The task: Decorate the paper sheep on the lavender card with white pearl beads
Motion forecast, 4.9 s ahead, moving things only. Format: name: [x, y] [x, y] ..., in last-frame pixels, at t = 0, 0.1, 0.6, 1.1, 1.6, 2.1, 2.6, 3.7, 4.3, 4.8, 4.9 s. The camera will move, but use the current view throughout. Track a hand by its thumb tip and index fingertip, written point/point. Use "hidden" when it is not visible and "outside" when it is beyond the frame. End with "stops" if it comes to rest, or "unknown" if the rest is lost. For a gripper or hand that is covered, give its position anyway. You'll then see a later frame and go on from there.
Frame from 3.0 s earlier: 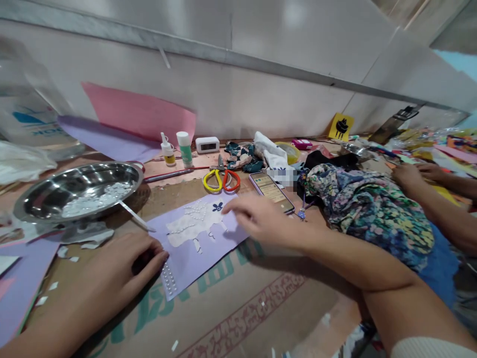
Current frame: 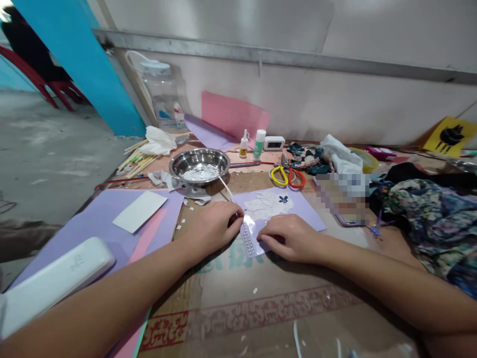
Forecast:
steel bowl of white beads: [200, 165] [200, 165] [206, 166] [205, 162] [255, 180] [253, 189] [250, 199] [252, 194] stops
left hand: [240, 219]/[241, 218] [236, 209]/[236, 210] [196, 161]/[195, 157] [180, 166]/[182, 153] [221, 172]/[232, 164] [249, 197]/[250, 201] [252, 209]/[254, 210] [246, 215]/[243, 218] stops
right hand: [262, 238]/[261, 246] [262, 237]/[261, 245] [264, 233]/[264, 242] [269, 221]/[266, 230] [286, 178]/[274, 170] [283, 188]/[269, 180] [287, 194]/[268, 178] [291, 193]/[273, 178] stops

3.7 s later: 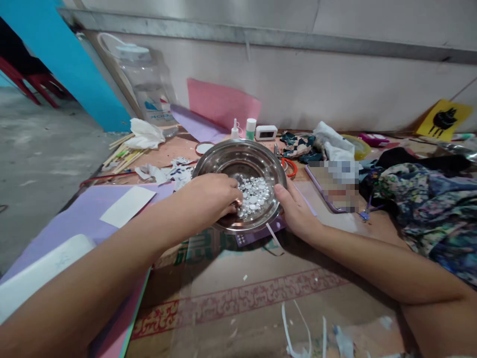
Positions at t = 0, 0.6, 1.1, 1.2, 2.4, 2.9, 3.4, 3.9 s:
steel bowl of white beads: [240, 185] [241, 183] [240, 185] [240, 185] [242, 183] [240, 185] [240, 185] [232, 166]
left hand: [234, 207]/[231, 209] [231, 205]/[229, 212] [234, 206]/[229, 212] [234, 206]/[230, 212] [230, 204]/[229, 213] [232, 208]/[222, 215] [231, 208]/[222, 217] [221, 182]/[222, 184]
right hand: [276, 182]/[260, 168] [278, 183]/[262, 169] [275, 184]/[261, 168] [275, 184]/[261, 169] [276, 184]/[262, 170] [274, 185]/[260, 169] [273, 182]/[259, 169] [258, 157]/[250, 159]

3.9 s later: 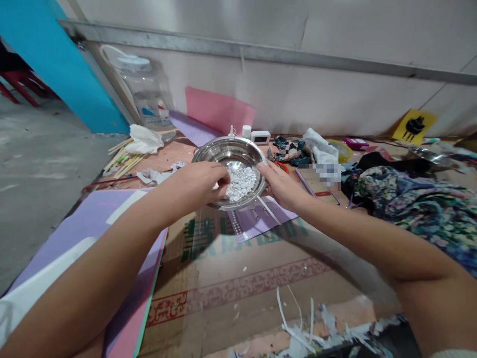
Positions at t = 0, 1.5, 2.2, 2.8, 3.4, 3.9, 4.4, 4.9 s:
steel bowl of white beads: [232, 172] [198, 165] [198, 165] [203, 175] [205, 177] [204, 178] stops
left hand: [222, 186]/[223, 188] [228, 180]/[232, 173] [206, 183]/[212, 187] [207, 192]/[207, 199] [203, 194]/[203, 201] [210, 199]/[206, 206] unknown
right hand: [254, 163]/[247, 165] [234, 183]/[229, 180] [239, 189]/[235, 192] [228, 212]/[223, 213] [227, 214]/[223, 215] [228, 213]/[224, 215] stops

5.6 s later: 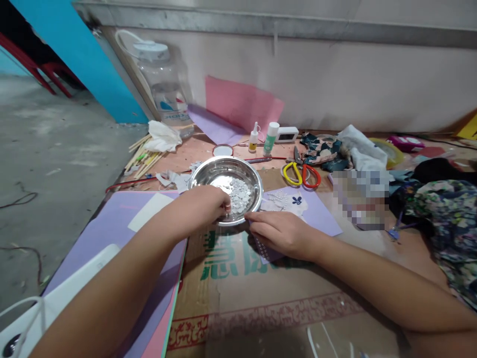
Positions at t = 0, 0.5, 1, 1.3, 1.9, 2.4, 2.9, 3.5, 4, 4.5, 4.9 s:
steel bowl of white beads: [226, 190] [228, 189] [228, 188] [225, 178] stops
left hand: [224, 210]/[224, 215] [226, 210]/[224, 217] [226, 206]/[223, 211] [253, 234]/[248, 241] [259, 228]/[261, 227] [258, 229]/[258, 227] [257, 227]/[258, 225] [256, 225]/[255, 223] [256, 227]/[256, 225] [258, 235]/[260, 232] [255, 225]/[256, 220]
right hand: [256, 232]/[250, 231] [255, 235]/[250, 233] [255, 229]/[250, 228] [276, 205]/[270, 210] [273, 246]/[270, 247] [276, 248]/[274, 250] [277, 251]/[274, 252] [274, 241]/[267, 238] [276, 246]/[273, 247] [273, 258]/[268, 259] [274, 256]/[270, 258]

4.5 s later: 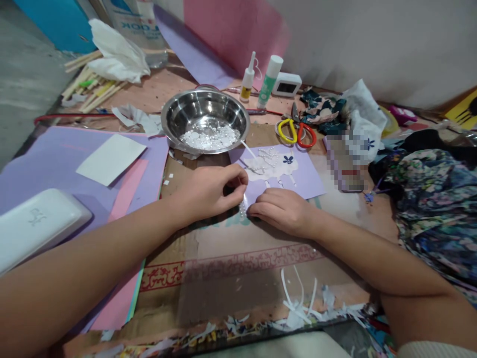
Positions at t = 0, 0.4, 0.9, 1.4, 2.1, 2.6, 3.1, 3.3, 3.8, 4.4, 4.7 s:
left hand: [241, 189]/[243, 187] [238, 178]/[239, 175] [241, 183]/[242, 181] [243, 191]/[246, 190] [243, 192]/[244, 191] [243, 192]/[244, 192] [244, 191]/[245, 191] [244, 191]/[244, 191] [255, 186]/[255, 191] [255, 189]/[257, 194] [256, 190]/[256, 195]
right hand: [254, 212]/[249, 214] [256, 209]/[252, 212] [258, 202]/[253, 205] [259, 200]/[255, 203] [255, 202]/[252, 203] [258, 202]/[253, 206] [260, 204]/[254, 207] [259, 207]/[254, 208] [259, 194]/[260, 194] stops

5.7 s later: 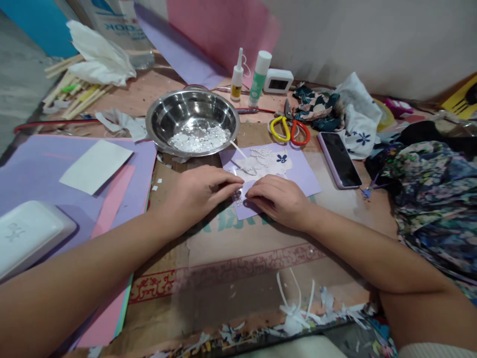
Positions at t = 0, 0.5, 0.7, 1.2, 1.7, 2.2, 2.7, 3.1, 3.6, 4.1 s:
left hand: [238, 186]/[240, 187] [232, 180]/[236, 185] [225, 185]/[222, 198] [237, 192]/[234, 190] [237, 192]/[233, 192] [237, 192]/[233, 192] [237, 191]/[234, 191] [237, 192]/[233, 191] [238, 201]/[239, 204] [239, 209]/[241, 211]
right hand: [249, 200]/[245, 201] [248, 199]/[246, 202] [249, 197]/[246, 202] [245, 198]/[242, 202] [248, 200]/[243, 205] [248, 201]/[244, 205] [255, 204]/[244, 207] [258, 207]/[248, 212] stops

